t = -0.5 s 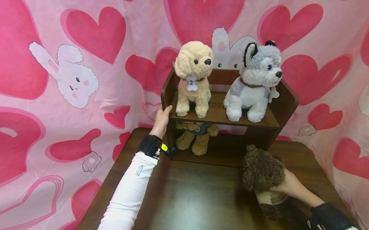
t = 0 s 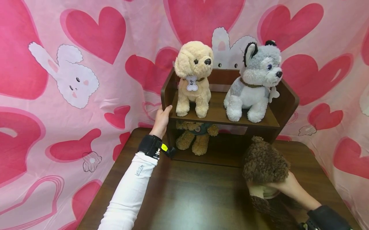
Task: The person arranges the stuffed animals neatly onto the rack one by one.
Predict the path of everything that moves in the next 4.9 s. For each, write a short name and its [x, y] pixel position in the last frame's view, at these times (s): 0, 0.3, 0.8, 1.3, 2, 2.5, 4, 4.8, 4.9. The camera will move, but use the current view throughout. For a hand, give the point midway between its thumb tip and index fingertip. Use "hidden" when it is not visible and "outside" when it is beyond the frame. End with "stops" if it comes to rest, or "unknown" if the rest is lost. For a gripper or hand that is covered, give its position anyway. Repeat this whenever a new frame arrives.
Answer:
dark brown teddy bear in beige shirt: [267, 179] [265, 176] [261, 170] [256, 162] [249, 154] [243, 149] [235, 142] [234, 140] [234, 139]

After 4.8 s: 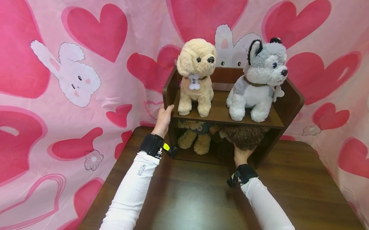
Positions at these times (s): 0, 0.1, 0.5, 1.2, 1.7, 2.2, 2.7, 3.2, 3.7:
right hand: [255, 139] [256, 137] [256, 135] [242, 127] [242, 124] [246, 131] [242, 138] [238, 143] unknown

